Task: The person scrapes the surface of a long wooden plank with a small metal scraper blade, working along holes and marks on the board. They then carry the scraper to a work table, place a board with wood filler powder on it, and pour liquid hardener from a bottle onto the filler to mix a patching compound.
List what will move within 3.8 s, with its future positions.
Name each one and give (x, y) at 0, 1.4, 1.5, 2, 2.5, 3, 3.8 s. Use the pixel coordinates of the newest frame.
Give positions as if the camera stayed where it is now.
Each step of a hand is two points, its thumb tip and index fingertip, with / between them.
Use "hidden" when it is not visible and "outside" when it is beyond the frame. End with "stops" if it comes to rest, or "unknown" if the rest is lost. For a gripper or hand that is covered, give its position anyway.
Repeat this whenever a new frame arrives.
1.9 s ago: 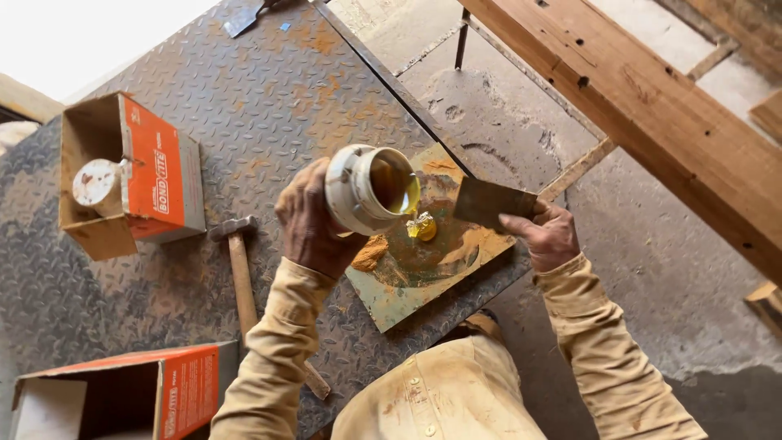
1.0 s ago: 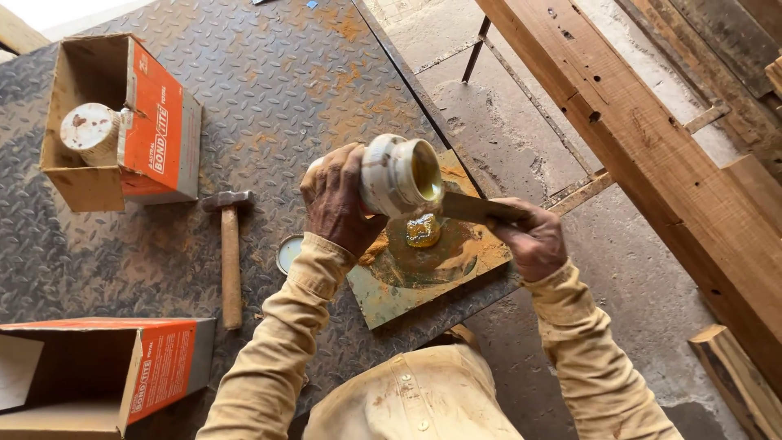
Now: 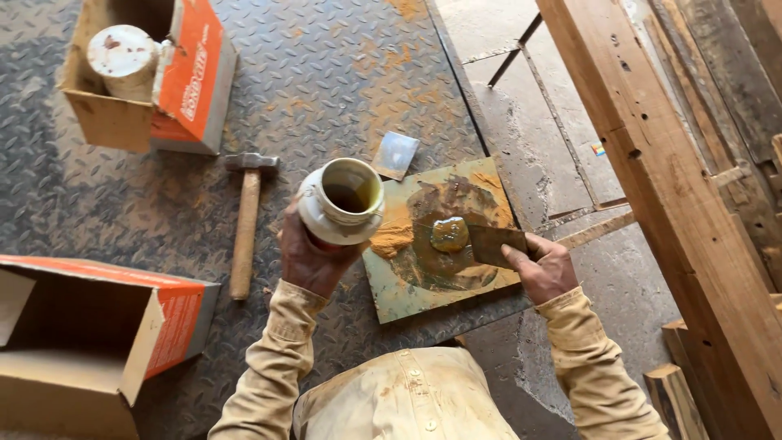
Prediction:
dark rectangular metal scraper blade: (496, 246) (494, 233) (503, 244) (532, 254) (493, 172) (467, 177) (467, 177)
grey jar of amber hardener: (341, 203) (363, 224) (352, 223) (335, 224) (332, 244) (267, 279) (314, 257)
grey jar lid: hidden hidden hidden hidden hidden (321, 236) (285, 201)
left hand: (363, 227)/(330, 182) (387, 249)/(327, 206) (384, 242)/(325, 204) (373, 256)/(319, 213) (367, 264)/(312, 230) (312, 291)/(232, 276) (340, 278)/(272, 256)
right hand: (505, 249)/(500, 238) (514, 238)/(508, 229) (516, 253)/(512, 248) (526, 261)/(517, 253) (505, 160)/(521, 145) (349, 249)/(340, 205) (296, 209)/(303, 175)

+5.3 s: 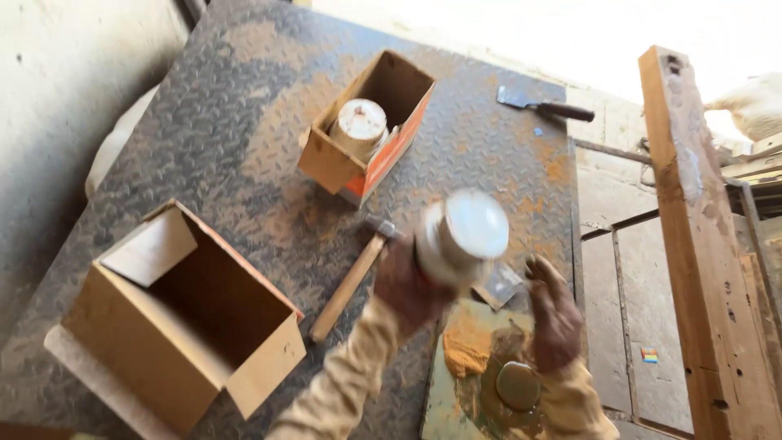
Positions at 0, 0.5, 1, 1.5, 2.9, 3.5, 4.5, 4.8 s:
grey jar of amber hardener: (455, 244) (421, 38) (421, 107) stops
grey jar lid: (477, 224) (431, 5) (428, 91) stops
white jar of pale resin: (358, 137) (358, 137) (358, 137) (375, 149) (429, 374) (413, 368) (419, 361) (419, 363)
stained white screw lid: (362, 119) (362, 119) (362, 119) (376, 139) (432, 363) (421, 356) (430, 349) (433, 354)
left hand: (468, 267)/(431, 217) (446, 62)/(412, 7) (392, 130)/(349, 78) (364, 166)/(372, 113) (426, 388)/(433, 324) (431, 375)/(412, 316) (439, 381)/(424, 307) (407, 381)/(448, 311)
right hand: (532, 288)/(529, 261) (540, 401)/(532, 385) (531, 396)/(523, 388) (520, 389)/(513, 384) (400, 404)/(451, 333) (397, 394)/(438, 330) (391, 391)/(440, 320) (392, 389)/(441, 320)

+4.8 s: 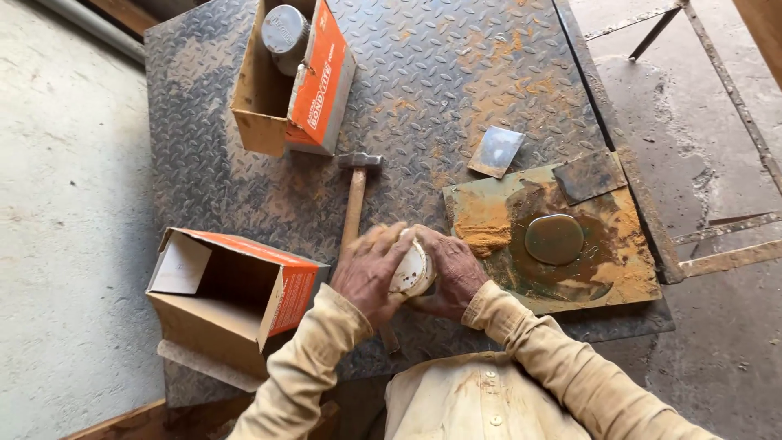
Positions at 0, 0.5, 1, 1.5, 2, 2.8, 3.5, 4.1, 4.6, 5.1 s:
white jar of pale resin: (415, 275) (402, 263) (397, 267) (404, 269) (399, 272) (392, 264) (335, 276) stops
stained white screw lid: (408, 264) (390, 253) (388, 257) (394, 263) (386, 265) (345, 250) (320, 266) (320, 268) (330, 269) (375, 268)
white inner seal disc: hidden hidden hidden hidden hidden (387, 265) (370, 264) (377, 263) (382, 208) (368, 268)
left hand: (408, 294)/(401, 222) (412, 261)/(363, 230) (416, 272)/(377, 243) (401, 292)/(390, 220) (408, 261)/(360, 232) (356, 238)/(344, 223) (289, 272)/(292, 244) (278, 283)/(290, 252) (286, 299)/(288, 247) (320, 307)/(348, 239)
right hand: (406, 306)/(417, 229) (410, 299)/(418, 232) (399, 304)/(397, 233) (393, 305)/(400, 230) (392, 305)/(399, 231) (395, 302)/(399, 229) (398, 295)/(383, 283) (402, 296)/(399, 286) (401, 221)/(391, 212) (396, 241)/(389, 232)

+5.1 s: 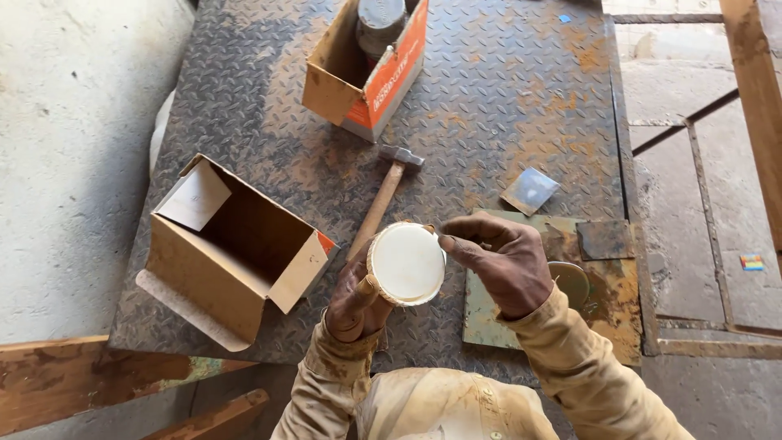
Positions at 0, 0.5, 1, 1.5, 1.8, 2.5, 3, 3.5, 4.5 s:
dark rectangular metal scraper blade: (607, 240) (607, 240) (607, 240) (607, 240) (607, 240) (607, 240) (607, 240) (607, 240) (603, 216)
white jar of pale resin: (411, 253) (411, 253) (411, 253) (411, 253) (411, 253) (411, 253) (428, 230) (553, 225) (635, 249)
stained white screw lid: (406, 264) (410, 262) (391, 240) (451, 227) (459, 233) (437, 188) stops
white inner seal disc: (407, 262) (413, 260) (392, 239) (453, 226) (460, 233) (437, 188) stops
left hand: (372, 280)/(402, 227) (370, 256)/(414, 225) (368, 244)/(392, 203) (460, 254)/(437, 191) (474, 263)/(445, 204) (416, 307)/(364, 247) (461, 283)/(424, 229) (520, 266)/(506, 215) (526, 273)/(545, 202)
right hand: (449, 243)/(442, 234) (478, 238)/(455, 218) (542, 236)/(529, 225) (518, 244)/(483, 251) (515, 222)/(490, 243) (488, 185)/(483, 184) (611, 285)/(616, 283) (623, 241)/(638, 248) (573, 219)/(620, 215)

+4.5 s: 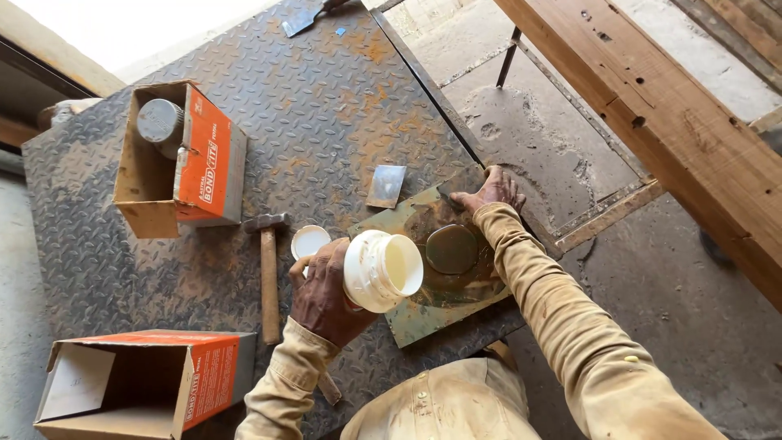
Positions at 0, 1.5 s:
dark rectangular metal scraper blade: (464, 186) (503, 256)
white jar of pale resin: (381, 270) (407, 235)
left hand: (392, 300)/(348, 241) (388, 260)/(390, 194)
right hand: (454, 198)/(491, 169) (501, 264)/(506, 259)

